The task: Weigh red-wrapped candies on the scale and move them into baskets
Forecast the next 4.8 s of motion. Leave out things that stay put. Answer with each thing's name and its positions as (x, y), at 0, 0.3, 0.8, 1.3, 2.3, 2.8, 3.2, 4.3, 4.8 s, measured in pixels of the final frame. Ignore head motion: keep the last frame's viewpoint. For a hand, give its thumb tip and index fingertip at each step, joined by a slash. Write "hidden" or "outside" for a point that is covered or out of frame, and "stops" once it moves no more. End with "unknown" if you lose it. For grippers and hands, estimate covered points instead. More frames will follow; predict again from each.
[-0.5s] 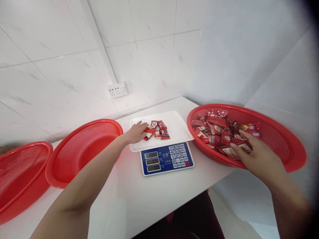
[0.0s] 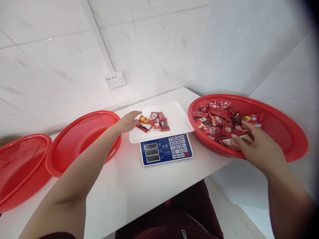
dark red wrapped candy: (164, 125) (164, 125) (164, 125) (164, 125) (155, 114) (186, 142) (204, 154) hidden hidden
left hand: (137, 119)/(142, 112) (138, 119)/(142, 113) (146, 120)/(150, 117) (163, 125)/(163, 121) (163, 117)/(161, 115) (186, 136)/(185, 135) (199, 146)/(196, 148) (183, 142)/(183, 143) (186, 143)/(186, 145)
right hand: (232, 133)/(240, 121) (231, 133)/(240, 121) (232, 133)/(239, 122) (233, 132)/(240, 121) (234, 132)/(240, 121) (243, 129)/(245, 119) (203, 155)/(204, 163) unknown

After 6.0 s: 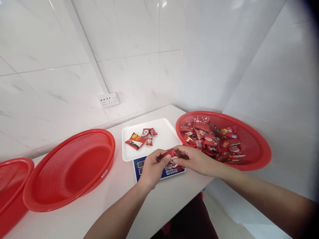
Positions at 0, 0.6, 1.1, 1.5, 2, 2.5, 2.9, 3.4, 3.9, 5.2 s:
red candy with white label: (172, 156) (200, 137) hidden hidden hidden hidden hidden hidden hidden hidden
maroon packet with white lettering: hidden hidden hidden hidden hidden hidden hidden (226, 134) (198, 153) (161, 140)
left hand: (172, 155)/(171, 159) (162, 155)/(165, 155) (168, 159)/(169, 158) (171, 162)/(172, 161) (171, 162)/(171, 162) (173, 162)/(173, 163) (174, 163)/(174, 163) (172, 164)/(173, 164) (185, 159)/(186, 154) (113, 176)/(114, 174)
right hand: (172, 160)/(168, 156) (201, 133)/(197, 136) (216, 143)/(216, 141) unknown

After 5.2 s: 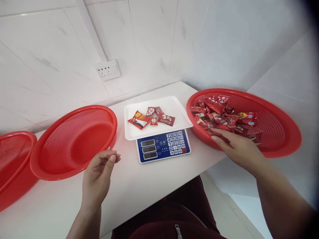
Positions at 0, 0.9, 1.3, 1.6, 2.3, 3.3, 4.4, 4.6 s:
red and yellow snack packet: (140, 120) (140, 120) (140, 120) (140, 120) (140, 119) (143, 126) (88, 134) (88, 134)
small red and white candy: (154, 121) (154, 121) (154, 121) (154, 121) (154, 121) (154, 122) (94, 126) (94, 126)
left hand: (114, 155)/(114, 153) (122, 160)/(122, 156) (123, 159)/(123, 156) (127, 153)/(128, 149) (144, 133)/(144, 124) (150, 120)/(148, 118) (163, 120)/(158, 106) (174, 120)/(168, 113)

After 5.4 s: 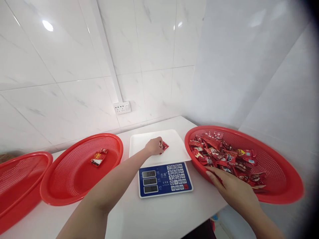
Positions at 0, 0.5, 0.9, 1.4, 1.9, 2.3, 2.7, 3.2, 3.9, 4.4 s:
maroon packet with white lettering: (163, 146) (110, 144) (99, 174) stops
pair of dark red candies: (161, 144) (108, 144) (102, 162) stops
light red packet with cream edges: hidden hidden hidden hidden (192, 147) (155, 152) (146, 148) stops
red packet with round logo: hidden hidden hidden hidden hidden (173, 158) (163, 151) (156, 155) stops
left hand: (164, 146)/(162, 143) (112, 147)/(111, 144) (128, 156)/(126, 147) (156, 178)/(154, 170) (171, 172)/(172, 164) (150, 150)/(150, 150) (149, 158)/(148, 148) (150, 166)/(151, 157) (144, 172)/(145, 164) (140, 175)/(140, 167)
right hand: (209, 172)/(206, 169) (208, 172)/(205, 168) (219, 153)/(215, 148) (208, 150)/(208, 147) (199, 148)/(189, 143) (161, 149)/(159, 146) (157, 139)/(157, 140) (156, 135)/(157, 134) (162, 149)/(158, 142) (223, 166)/(222, 158)

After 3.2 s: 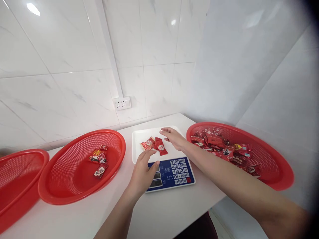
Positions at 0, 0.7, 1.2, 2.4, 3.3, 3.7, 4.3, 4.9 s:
red packet with bold lettering: hidden hidden hidden (229, 131) (175, 214) (171, 194) (148, 152) (148, 152)
left hand: (156, 161)/(157, 152) (151, 167)/(150, 159) (147, 170)/(145, 162) (155, 174)/(155, 167) (177, 222)/(175, 218) (169, 197)/(170, 191) (153, 167)/(152, 162) (169, 215)/(171, 220)
right hand: (160, 130)/(160, 130) (166, 145)/(161, 137) (224, 159)/(223, 152) (223, 131)/(221, 132) (182, 209)/(185, 216) (188, 197)/(186, 201) (195, 200)/(191, 201) (187, 199)/(183, 201)

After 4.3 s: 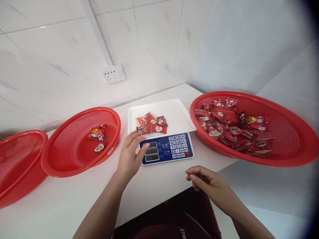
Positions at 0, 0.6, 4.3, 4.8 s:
small orange-red candy: hidden hidden (254, 119) (187, 122)
left hand: (146, 145)/(146, 140) (161, 186)/(164, 190) unknown
right hand: (189, 175)/(185, 174) (181, 174)/(178, 174) (242, 124)/(245, 128) (184, 121)/(185, 120)

